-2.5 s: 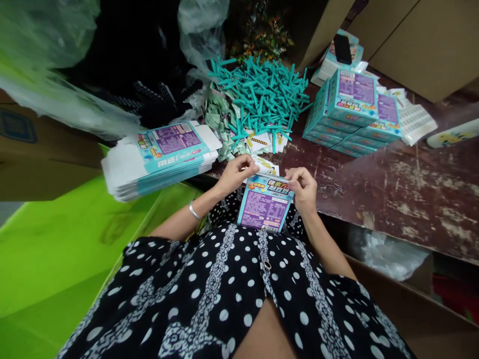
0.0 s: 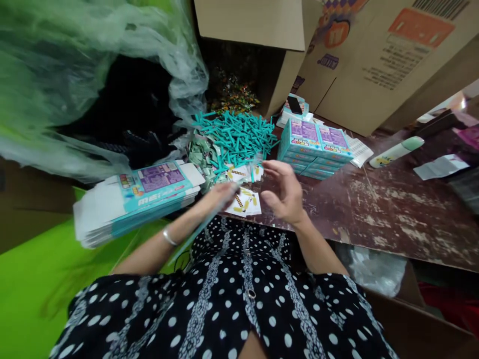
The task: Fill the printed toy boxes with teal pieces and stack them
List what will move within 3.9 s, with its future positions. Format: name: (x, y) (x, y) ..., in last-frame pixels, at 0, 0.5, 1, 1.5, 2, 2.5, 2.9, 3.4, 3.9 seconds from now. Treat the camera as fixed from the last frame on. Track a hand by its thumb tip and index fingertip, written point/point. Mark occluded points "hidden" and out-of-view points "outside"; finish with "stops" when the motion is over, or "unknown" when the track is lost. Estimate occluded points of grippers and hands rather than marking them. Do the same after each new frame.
teal and purple printed toy box: hidden (233, 225) (240, 190) (245, 218) (238, 222) (236, 224) (226, 184) (245, 212) (204, 238)
right hand: (262, 192)/(265, 166) (256, 241)/(252, 230) (274, 176)/(278, 151) (260, 189)/(259, 197) (246, 202)/(244, 194) (249, 203)/(242, 198) (258, 210)/(258, 188) (269, 207)/(271, 205) (244, 182)/(245, 182)

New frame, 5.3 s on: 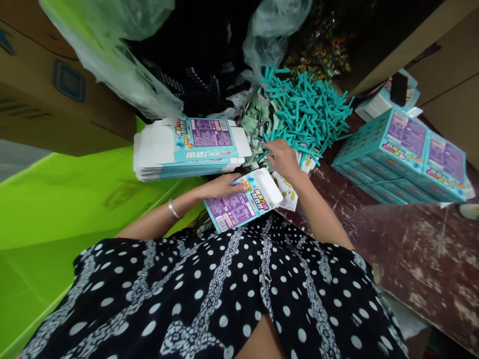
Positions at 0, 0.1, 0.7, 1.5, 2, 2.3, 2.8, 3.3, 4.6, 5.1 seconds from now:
teal and purple printed toy box: (239, 202) (239, 199) (239, 199) (237, 199) (238, 198) (238, 198) (240, 198) (237, 199) (283, 192) (268, 195)
small pale green sachet: hidden hidden hidden (264, 156) (263, 167) hidden hidden hidden hidden hidden
left hand: (248, 190)/(244, 187) (247, 187)/(243, 186) (247, 185)/(245, 184) (247, 184)/(244, 182) (247, 184)/(244, 180) (247, 183)/(244, 181) (248, 183)/(243, 182) (246, 184)/(242, 181) (277, 182)/(270, 170) (263, 178)/(258, 175)
right hand: (268, 154)/(261, 151) (263, 150)/(259, 152) (264, 147)/(261, 151) (275, 158)/(268, 158) (266, 167)/(270, 173) (279, 149)/(271, 145) (244, 102)/(248, 98) (221, 77)/(229, 85) (357, 143)/(350, 144) (318, 160)/(313, 161)

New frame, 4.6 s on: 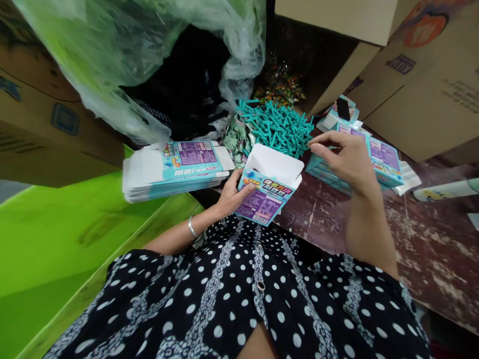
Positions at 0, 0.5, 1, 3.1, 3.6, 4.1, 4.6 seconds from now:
teal and purple printed toy box: (264, 193) (253, 200) (252, 203) (253, 199) (252, 200) (253, 199) (264, 201)
clear bag of colourful toy pieces: hidden hidden hidden hidden (278, 116) (286, 117) (294, 164)
left hand: (257, 185)/(251, 178) (246, 185)/(242, 185) (249, 188)/(245, 188) (251, 184)/(248, 185) (250, 184)/(247, 185) (253, 182)/(247, 183) (262, 186)/(258, 183)
right hand: (309, 146)/(306, 148) (289, 165)/(287, 166) (280, 116)/(277, 117) (252, 108)/(257, 105) (280, 115)/(287, 113) (299, 118)/(304, 118) (299, 145)/(301, 144)

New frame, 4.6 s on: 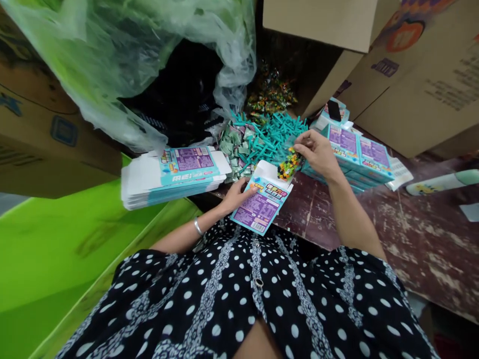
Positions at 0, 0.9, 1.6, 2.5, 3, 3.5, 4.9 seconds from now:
teal and purple printed toy box: (261, 202) (265, 209) (264, 217) (263, 222) (262, 225) (261, 229) hidden
clear bag of colourful toy pieces: (289, 165) (285, 188) hidden hidden hidden hidden hidden
left hand: (259, 188)/(255, 185) (262, 197)/(257, 189) (264, 205)/(260, 196) (258, 189)/(251, 191) (262, 197)/(260, 196) (256, 214)/(265, 205) unknown
right hand: (292, 146)/(295, 145) (294, 180)/(299, 184) (280, 201)/(277, 206) (284, 201)/(287, 202) (272, 201)/(266, 200) (272, 211)/(265, 203) unknown

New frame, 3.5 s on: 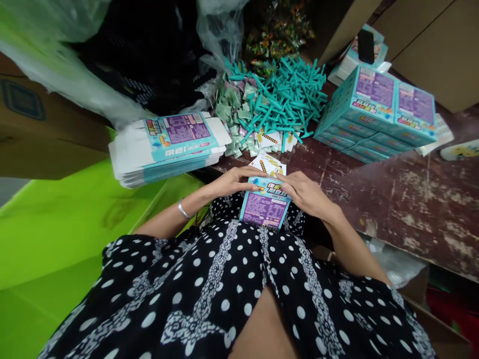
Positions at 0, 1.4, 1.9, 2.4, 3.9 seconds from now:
teal and purple printed toy box: (266, 203) hidden (398, 160) stops
teal and purple printed toy box: (172, 136) hidden (259, 179) (259, 202) (268, 196)

